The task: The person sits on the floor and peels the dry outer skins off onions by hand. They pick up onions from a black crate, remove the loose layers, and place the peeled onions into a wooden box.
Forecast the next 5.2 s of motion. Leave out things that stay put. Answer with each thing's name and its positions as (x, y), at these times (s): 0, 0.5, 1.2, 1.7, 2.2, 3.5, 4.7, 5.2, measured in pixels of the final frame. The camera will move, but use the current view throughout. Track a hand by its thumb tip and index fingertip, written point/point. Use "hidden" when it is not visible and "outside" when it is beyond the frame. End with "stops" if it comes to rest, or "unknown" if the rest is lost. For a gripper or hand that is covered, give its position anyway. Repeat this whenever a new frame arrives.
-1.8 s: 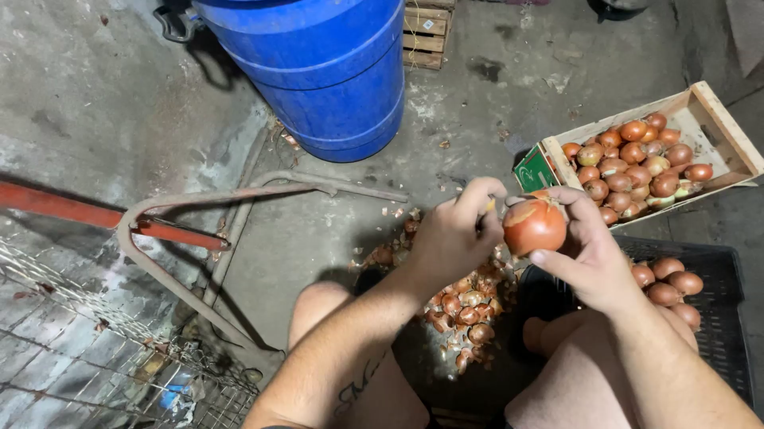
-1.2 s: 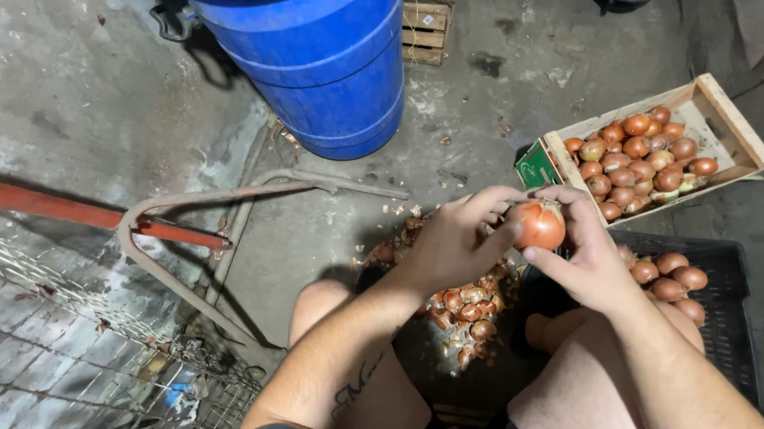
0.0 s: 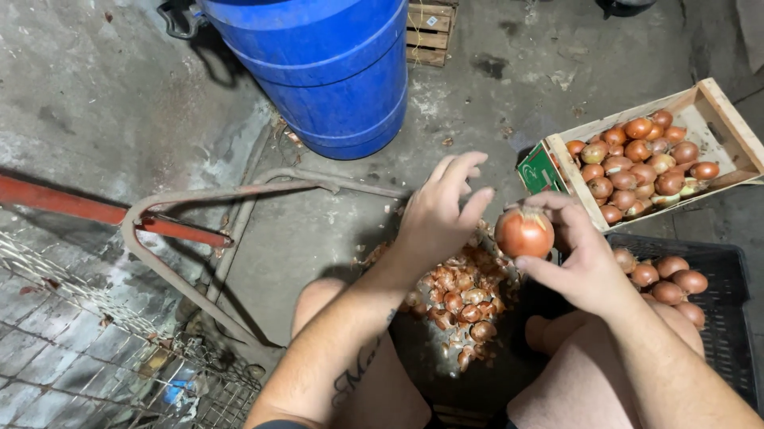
reddish-brown onion: (524, 234) (533, 228) (515, 225) (499, 219) (499, 232) (520, 236) (529, 243) (528, 237)
left hand: (486, 193)/(484, 158) (523, 236)/(528, 199) (520, 237)/(515, 197) (521, 225)/(510, 193) (502, 233)/(518, 187) (512, 265)/(531, 184) (526, 265)/(533, 179) (554, 266)/(530, 191)
right hand: (518, 263)/(532, 202) (546, 234)/(533, 198) (547, 206)/(540, 194) (535, 224)/(533, 221) (568, 204)/(569, 201) (517, 256)/(508, 215) (544, 235)/(515, 214) (562, 207)/(541, 212)

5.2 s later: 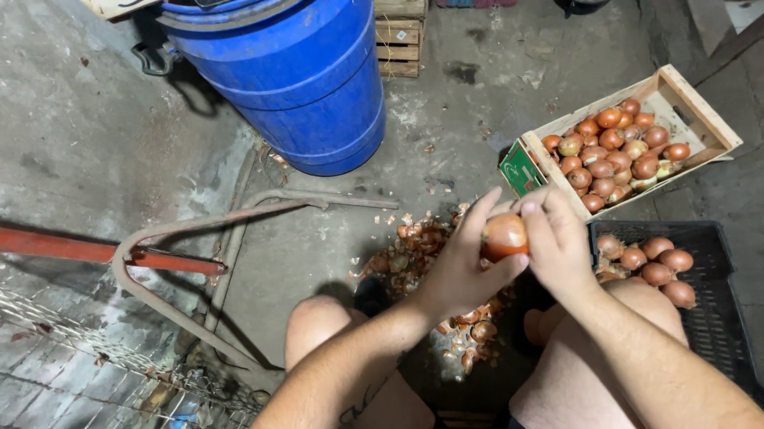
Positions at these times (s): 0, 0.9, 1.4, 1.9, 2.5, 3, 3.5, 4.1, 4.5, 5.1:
reddish-brown onion: (505, 236) (468, 244) (461, 251) (463, 256) (472, 247) (491, 225) (491, 231) (487, 234) (495, 247) (525, 179)
left hand: (529, 261)/(502, 192) (482, 202)/(488, 217) (463, 189)/(470, 196) (485, 208)/(481, 215) (466, 198)/(464, 201) (449, 201)/(448, 200) (484, 215)/(484, 215) (459, 201)/(459, 198) (503, 271)/(516, 214) (461, 215)/(463, 204)
right hand: (534, 204)/(516, 211) (475, 264)/(479, 199) (452, 275)/(461, 201) (446, 282)/(454, 249) (464, 277)/(459, 217) (482, 252)/(496, 202) (490, 251)/(482, 207) (482, 261)/(487, 207) (514, 205)/(500, 214) (553, 164)/(533, 163)

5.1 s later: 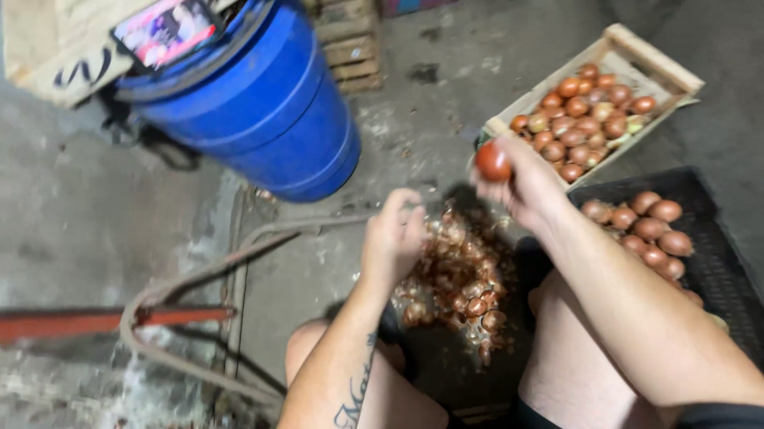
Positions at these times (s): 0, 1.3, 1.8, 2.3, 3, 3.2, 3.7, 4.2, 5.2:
reddish-brown onion: (494, 162) hidden hidden (638, 117) stops
pale onion with dark patches: hidden (619, 285) (645, 273) (692, 242) (480, 205) (474, 210) (472, 208) (459, 220) (455, 219)
right hand: (499, 147)/(485, 149) (622, 292)/(630, 289) (650, 272)/(642, 263) (685, 270)/(673, 225) (502, 200)/(471, 183) (498, 201)/(466, 186) (485, 210)/(465, 184) (485, 209)/(451, 211) (484, 212)/(452, 199)

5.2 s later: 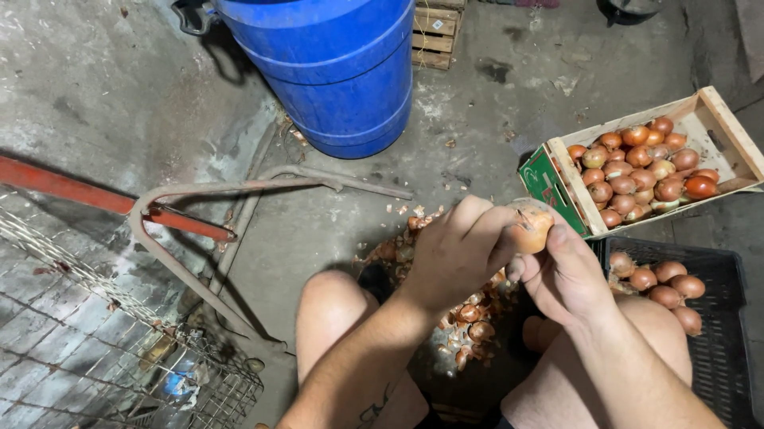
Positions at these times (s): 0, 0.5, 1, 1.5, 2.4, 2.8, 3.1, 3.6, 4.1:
left hand: (509, 229)/(512, 218) (516, 220)/(508, 222) (501, 218)/(501, 229) (482, 207)/(488, 224) (515, 236)/(518, 229) (501, 227)/(498, 230) (498, 227)/(498, 226) (492, 221)/(512, 202) (500, 236)/(501, 236)
right hand: (556, 230)/(521, 205) (519, 247)/(553, 199) (517, 250)/(558, 201) (517, 250)/(544, 189) (524, 259)/(535, 207) (514, 253)/(535, 211) (514, 257)/(542, 217) (525, 257)/(543, 210) (522, 266)/(526, 216)

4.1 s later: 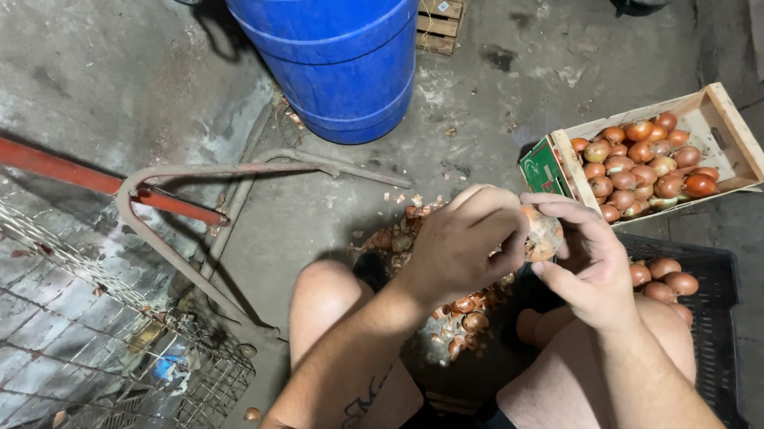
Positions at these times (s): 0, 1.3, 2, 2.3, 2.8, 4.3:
left hand: (517, 230)/(519, 231) (520, 233)/(529, 219) (503, 233)/(509, 235) (505, 238)/(506, 241) (470, 203)/(475, 196) (490, 214)/(494, 215)
right hand: (534, 262)/(542, 211) (542, 257)/(562, 214) (545, 238)/(559, 202) (548, 233)/(548, 202) (560, 255)/(587, 222) (647, 304)/(640, 306)

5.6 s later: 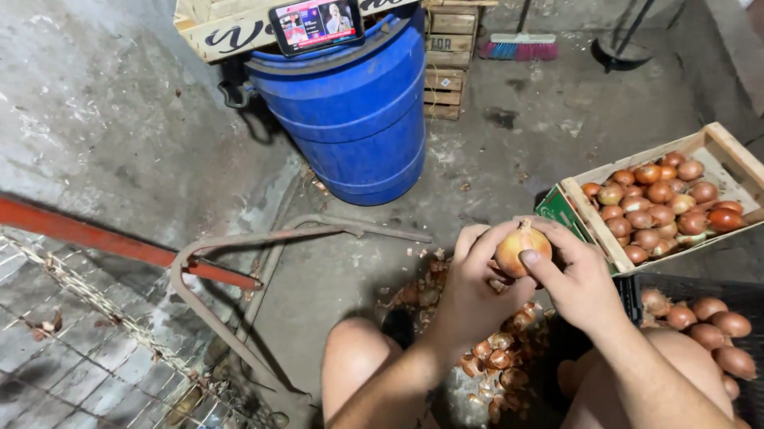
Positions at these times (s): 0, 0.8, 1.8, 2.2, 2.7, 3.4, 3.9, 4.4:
golden-orange onion: (523, 251) (518, 257) (495, 260) (491, 257) (506, 264) (509, 256) (508, 258) (492, 244)
left hand: (530, 276)/(515, 223) (545, 284)/(527, 230) (513, 269)/(494, 238) (495, 258)/(487, 235) (523, 277)/(505, 248) (520, 277)/(502, 241) (494, 261)/(512, 233) (460, 227)/(509, 233)
right hand: (523, 253)/(520, 224) (531, 250)/(517, 237) (525, 251)/(508, 246) (522, 279)/(514, 250) (518, 274)/(508, 241) (535, 265)/(525, 243) (540, 258)/(530, 231) (543, 248)/(539, 238)

